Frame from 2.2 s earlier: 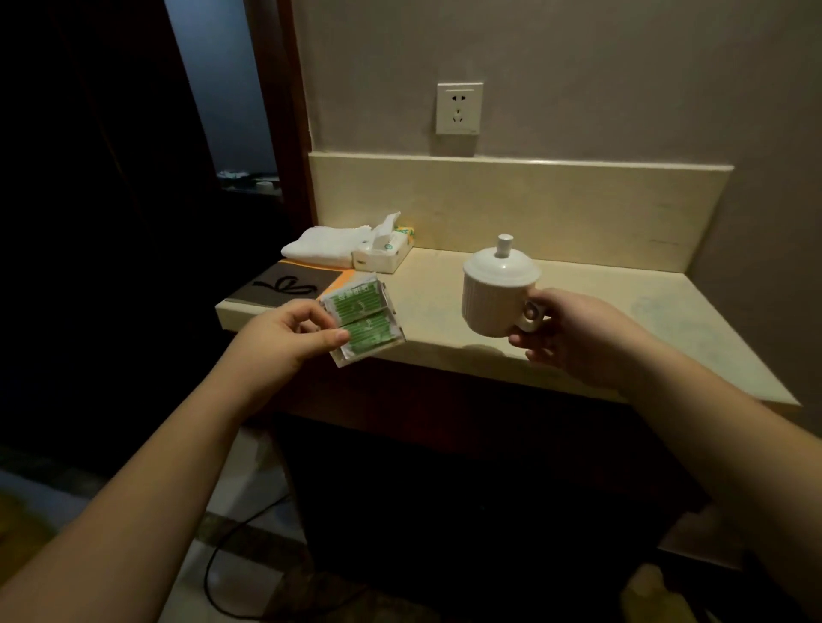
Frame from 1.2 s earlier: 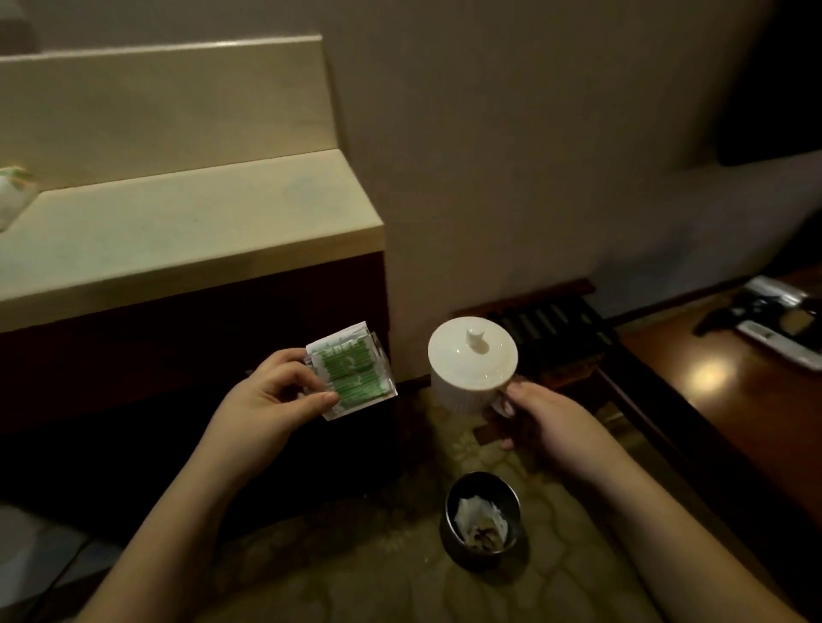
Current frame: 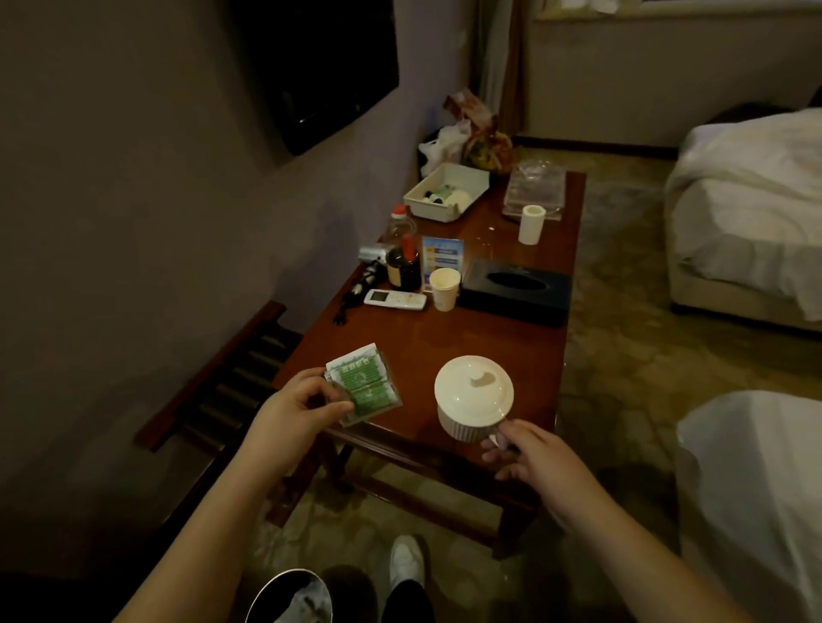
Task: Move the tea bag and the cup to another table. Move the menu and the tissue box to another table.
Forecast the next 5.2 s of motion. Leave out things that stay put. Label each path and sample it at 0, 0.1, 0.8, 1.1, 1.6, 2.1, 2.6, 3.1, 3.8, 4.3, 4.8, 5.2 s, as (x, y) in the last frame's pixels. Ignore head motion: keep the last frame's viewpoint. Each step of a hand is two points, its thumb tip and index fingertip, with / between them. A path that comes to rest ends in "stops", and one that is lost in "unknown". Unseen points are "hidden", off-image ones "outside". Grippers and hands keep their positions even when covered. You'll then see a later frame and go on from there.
green tea bags in clear holder: (363, 384) (365, 360) (370, 308) (372, 313) (375, 309) (374, 307) (372, 315) stops
white lidded ceramic cup: (474, 398) (467, 377) (422, 322) (418, 322) (413, 314) stops
left hand: (352, 401)/(346, 410) (354, 377)/(345, 383) (360, 319)/(356, 318) (360, 323)/(357, 321) (363, 320)/(360, 316) (361, 313)/(364, 310) (339, 342)/(335, 343) (226, 524)/(220, 533) outside unknown
right hand: (500, 421)/(487, 446) (490, 397)/(479, 422) (425, 329)/(418, 339) (418, 330)/(412, 341) (409, 324)/(402, 331) (410, 325)/(415, 330) (418, 358)/(418, 364) (372, 491)/(374, 492) outside unknown

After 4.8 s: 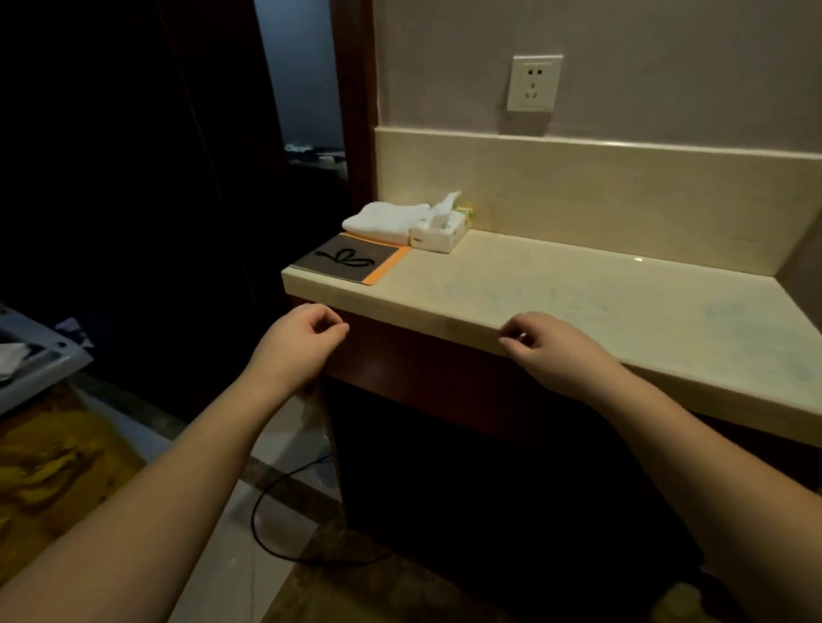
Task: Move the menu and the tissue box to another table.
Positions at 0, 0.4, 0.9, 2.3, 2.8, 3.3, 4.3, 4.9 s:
gray and orange menu: (349, 258) (349, 258) (358, 264) (346, 258) (353, 304) (477, 399) outside hidden
white soft tissue pack: (441, 229) (441, 229) (441, 230) (452, 222) (491, 267) (650, 406) hidden hidden
left hand: (346, 323)/(343, 329) (332, 255)/(330, 259) (332, 254)/(309, 247) (316, 251)/(310, 251) (307, 310)/(309, 303) (422, 402)/(423, 395) outside unknown
right hand: (498, 337)/(497, 338) (468, 240)/(472, 250) (447, 228)/(452, 239) (458, 219)/(461, 224) (502, 267)/(499, 271) (680, 435)/(661, 429) unknown

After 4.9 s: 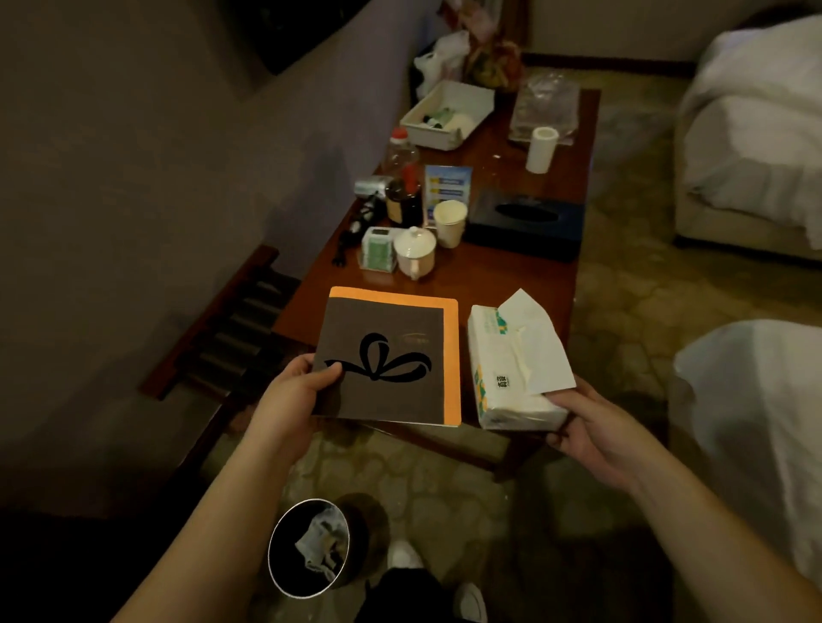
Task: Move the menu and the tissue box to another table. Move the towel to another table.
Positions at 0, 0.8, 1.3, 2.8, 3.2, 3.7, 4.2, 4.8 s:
gray and orange menu: (388, 357) (469, 297) stops
white soft tissue pack: (516, 366) (548, 321) (551, 315) (539, 295) stops
left hand: (341, 366)/(342, 361) (438, 291)/(430, 292) (467, 321)/(456, 298) (361, 350)/(356, 343) (125, 473)/(132, 462) outside unknown
right hand: (540, 392)/(539, 368) (558, 330)/(568, 329) (557, 331)/(571, 332) (557, 342)/(553, 347) (322, 388)/(324, 387) outside outside unknown

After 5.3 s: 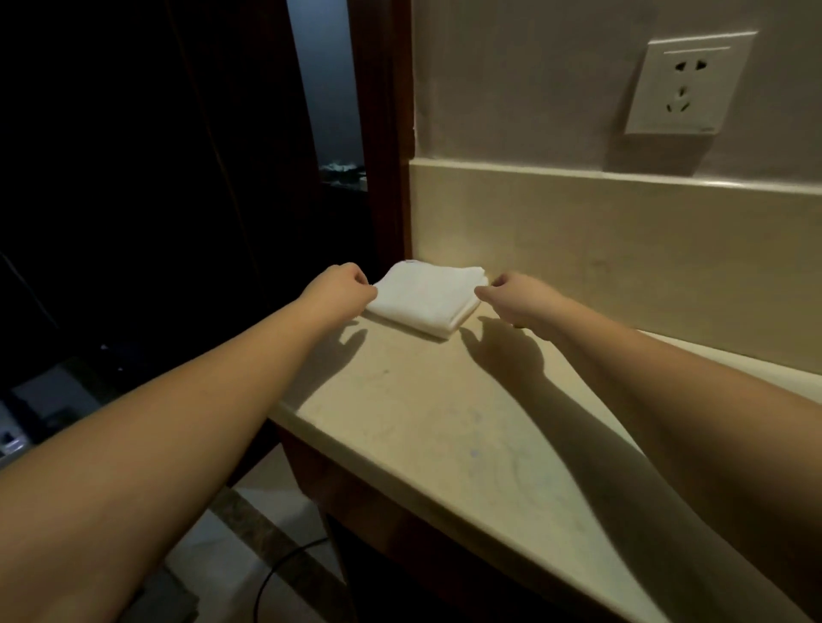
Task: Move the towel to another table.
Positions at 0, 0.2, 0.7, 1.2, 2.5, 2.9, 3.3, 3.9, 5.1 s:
folded white towel: (426, 297) (427, 298) (423, 301) (429, 312) outside hidden hidden hidden hidden
left hand: (372, 287)/(370, 286) (394, 278)/(379, 275) (414, 284)/(392, 287) (402, 301)/(392, 311) outside unknown
right hand: (482, 288)/(490, 306) (466, 279)/(489, 278) (463, 293)/(469, 296) (448, 268)/(453, 282) outside unknown

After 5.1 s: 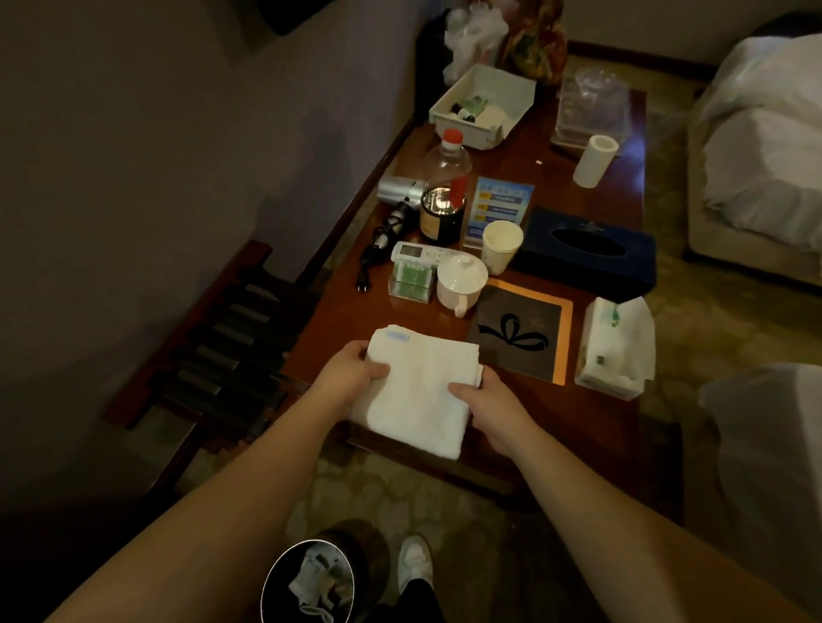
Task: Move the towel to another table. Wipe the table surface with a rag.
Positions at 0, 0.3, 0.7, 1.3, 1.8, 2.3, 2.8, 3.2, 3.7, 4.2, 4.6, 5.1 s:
folded white towel: (417, 389) (411, 371) (411, 371) (412, 357) stops
brown rag: hidden hidden hidden hidden (246, 469) (246, 469) (246, 469) (241, 464) (246, 490) (200, 593) outside outside
left hand: (388, 364)/(376, 347) (383, 344)/(372, 325) (381, 346)/(370, 325) (326, 400)/(308, 377) outside outside/(201, 618) (214, 513)/(214, 511) (237, 477)/(232, 472) (222, 493)/(221, 480) (198, 622)/(189, 566) outside outside
right hand: (448, 383)/(460, 365) (437, 365)/(452, 351) (439, 368)/(457, 357) (467, 399)/(476, 382) (349, 611)/(346, 591) (304, 592)/(305, 573) (272, 491)/(278, 481) (259, 465)/(276, 450) (244, 482)/(261, 473) (201, 606)/(200, 593) outside outside

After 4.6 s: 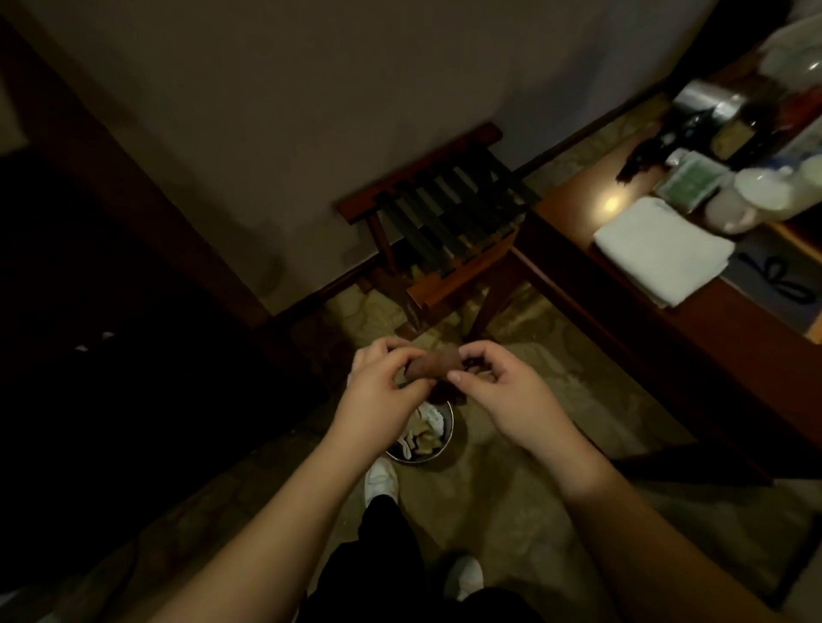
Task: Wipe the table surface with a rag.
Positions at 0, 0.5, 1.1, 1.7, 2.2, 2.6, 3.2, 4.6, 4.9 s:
brown rag: (434, 367) (424, 515) outside hidden hidden hidden hidden outside outside
left hand: (432, 376)/(436, 356) (372, 483)/(380, 455) unknown
right hand: (450, 374)/(450, 357) (413, 536)/(400, 447) unknown

